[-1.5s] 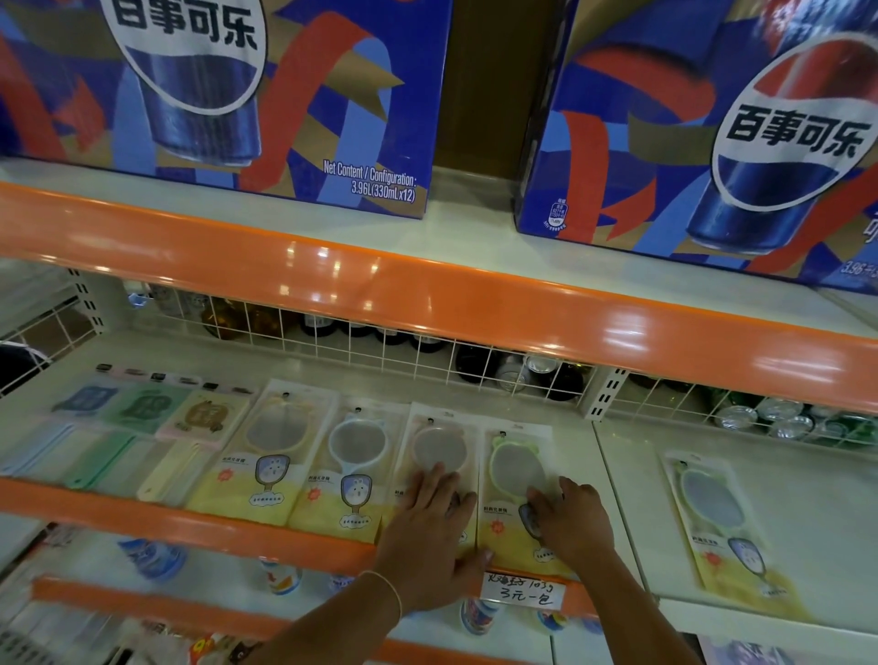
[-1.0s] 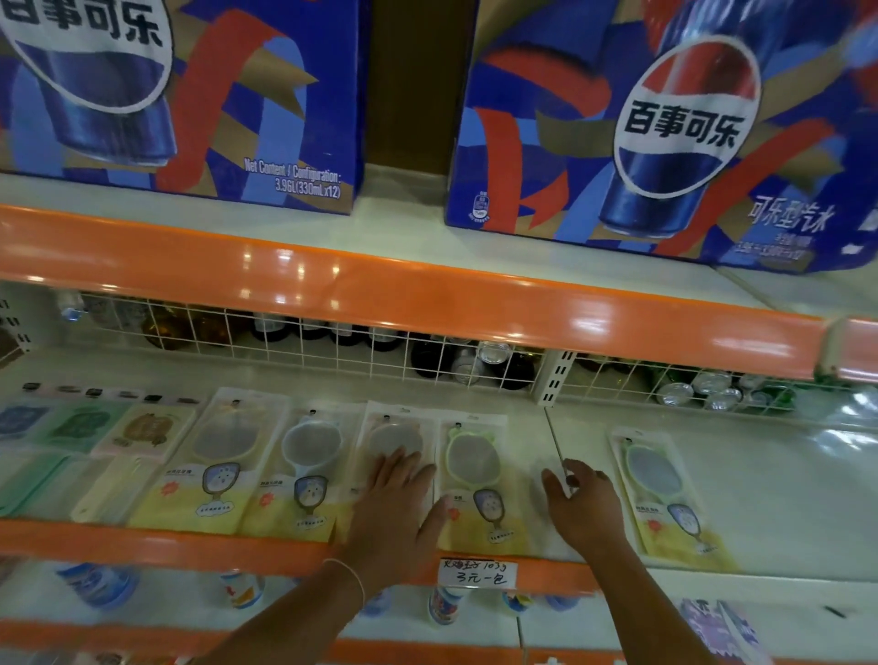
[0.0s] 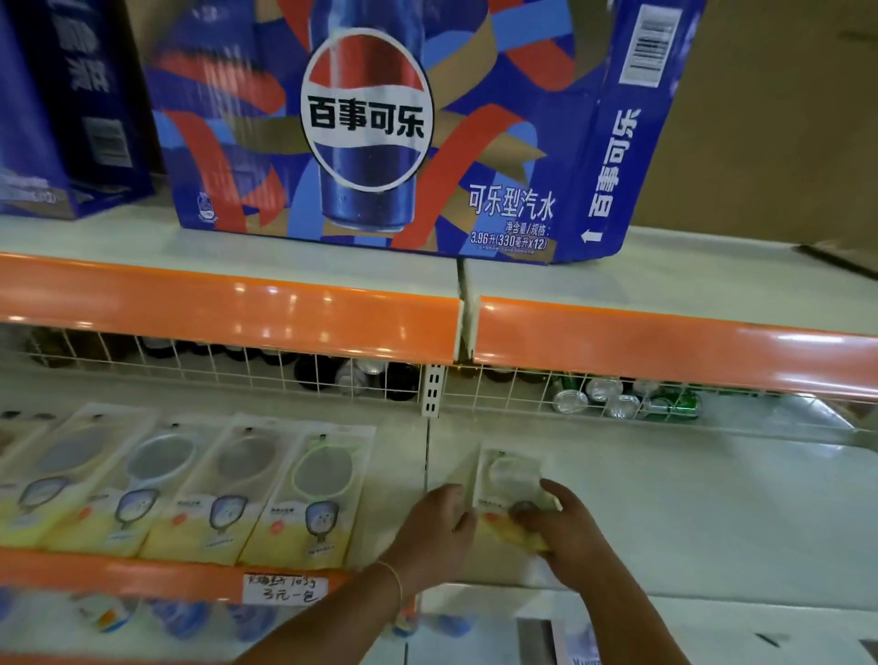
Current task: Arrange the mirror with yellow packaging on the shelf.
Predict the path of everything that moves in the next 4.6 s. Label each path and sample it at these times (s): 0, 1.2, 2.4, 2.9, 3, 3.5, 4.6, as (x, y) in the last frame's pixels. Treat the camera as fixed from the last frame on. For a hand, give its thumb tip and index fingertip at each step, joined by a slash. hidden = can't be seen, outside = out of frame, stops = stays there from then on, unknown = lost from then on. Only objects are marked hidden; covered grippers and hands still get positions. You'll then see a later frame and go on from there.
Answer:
green hand mirror in yellow packaging: (512, 499) (324, 521) (342, 497) (341, 499) (343, 500) stops
left hand: (477, 508)/(469, 503) (285, 479)/(275, 494) (248, 548)/(259, 505) (247, 558)/(263, 497) (249, 560)/(265, 503) (246, 558)/(263, 501) (236, 532)/(261, 490)
right hand: (509, 523)/(533, 487) (327, 496)/(357, 473) (329, 481)/(360, 469) (328, 483)/(361, 471) (327, 484)/(360, 472) (326, 484)/(363, 470) (346, 491)/(349, 495)

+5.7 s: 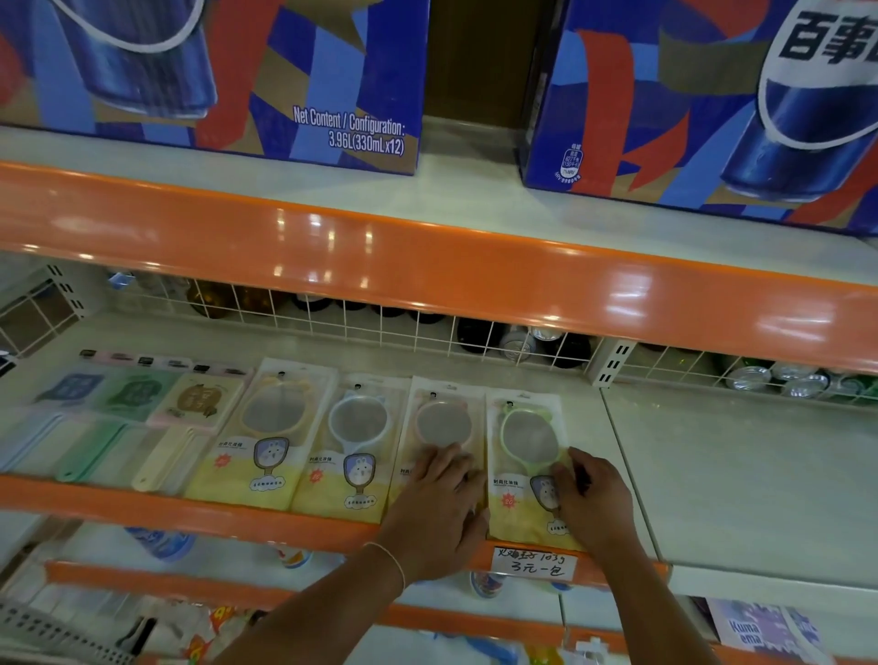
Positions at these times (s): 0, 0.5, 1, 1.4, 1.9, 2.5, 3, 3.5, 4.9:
left hand: (483, 508)/(479, 474) (484, 505)/(479, 472) (467, 500)/(467, 486) (437, 547)/(431, 523) (449, 474)/(441, 444) (303, 438)/(298, 390) (322, 470)/(320, 434) (448, 488)/(441, 437) (473, 481)/(463, 424)
right hand: (561, 467)/(562, 455) (575, 468)/(575, 455) (600, 467)/(593, 460) (601, 466)/(590, 462) (591, 437)/(585, 419) (468, 425)/(469, 406) (488, 470)/(507, 452) (491, 471)/(539, 430) (494, 461)/(498, 417)

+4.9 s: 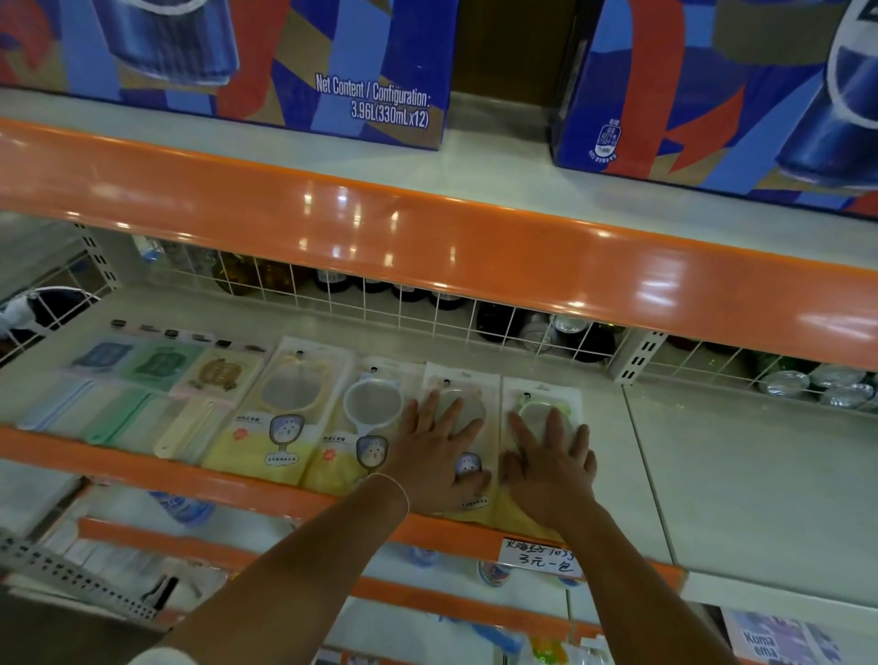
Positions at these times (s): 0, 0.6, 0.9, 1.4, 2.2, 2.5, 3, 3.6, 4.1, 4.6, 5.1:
left hand: (484, 471)/(478, 413) (485, 478)/(478, 421) (485, 479)/(476, 421) (468, 467)/(464, 417) (302, 409)/(317, 381) (298, 408)/(317, 379) (318, 421)/(327, 379) (315, 416)/(324, 376) (294, 419)/(304, 389) (136, 356)/(145, 337) (105, 348)/(118, 325)
right hand: (507, 453)/(513, 409) (533, 448)/(547, 423) (532, 450)/(546, 424) (535, 430)/(550, 406) (318, 433)/(346, 412) (329, 440)/(352, 428) (321, 429)/(346, 395) (319, 424)/(347, 389) (314, 421)/(338, 406) (244, 391)/(275, 368) (179, 380)/(221, 375)

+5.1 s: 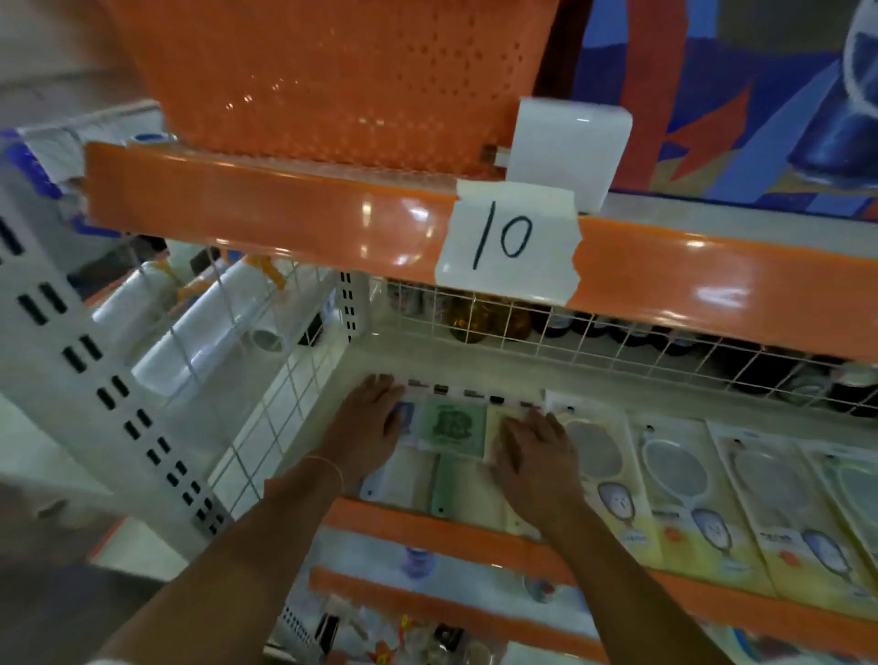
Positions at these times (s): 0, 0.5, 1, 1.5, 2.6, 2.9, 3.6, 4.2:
left hand: (403, 409)/(398, 382) (403, 419)/(401, 395) (407, 413)/(402, 383) (412, 417)/(408, 399) (453, 513)/(419, 503) (409, 437)/(389, 429) (389, 465)/(373, 451) (387, 467)/(363, 471)
right hand: (502, 447)/(509, 435) (494, 440)/(504, 427) (454, 429)/(466, 404) (429, 423)/(444, 397) (416, 447)/(434, 397) (406, 431)/(415, 400) (391, 416)/(398, 398) (401, 396)/(402, 383)

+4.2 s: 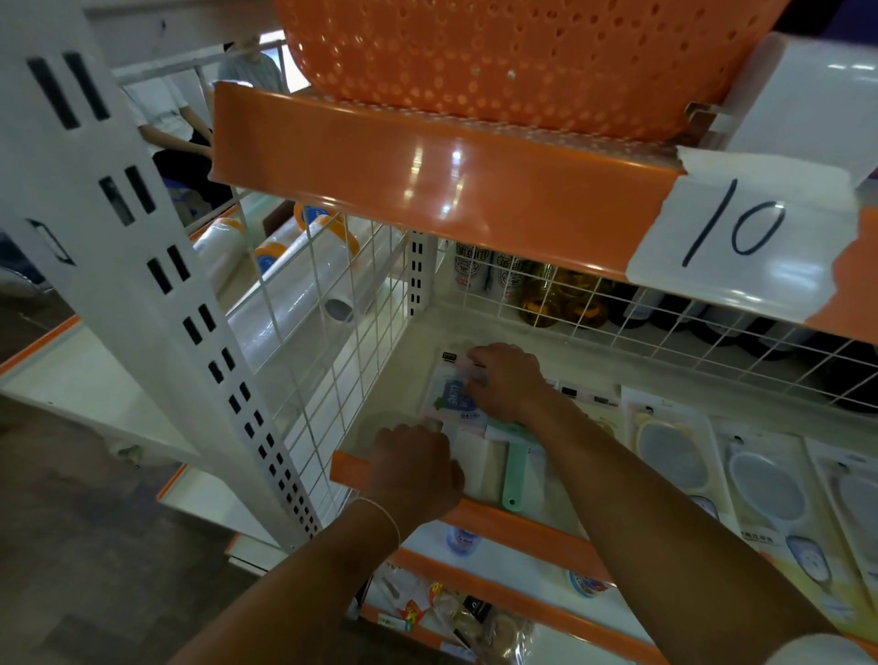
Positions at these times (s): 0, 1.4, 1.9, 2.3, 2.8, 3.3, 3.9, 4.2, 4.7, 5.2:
left hand: (456, 452)/(429, 453) (595, 494)/(551, 493) (617, 510)/(579, 510) (610, 508)/(580, 515) (611, 509)/(577, 513) (537, 396)/(505, 383) (493, 401)/(466, 376) (493, 398)/(462, 362) (543, 423)/(521, 376) (627, 513)/(608, 460)
right hand: (470, 379)/(470, 365) (586, 384)/(585, 363) (580, 405)/(581, 376) (580, 405)/(580, 393) (581, 403)/(580, 384) (645, 396)/(642, 379) (614, 452)/(620, 468) (609, 451)/(605, 454) (647, 475)/(653, 465) (657, 513)/(662, 477)

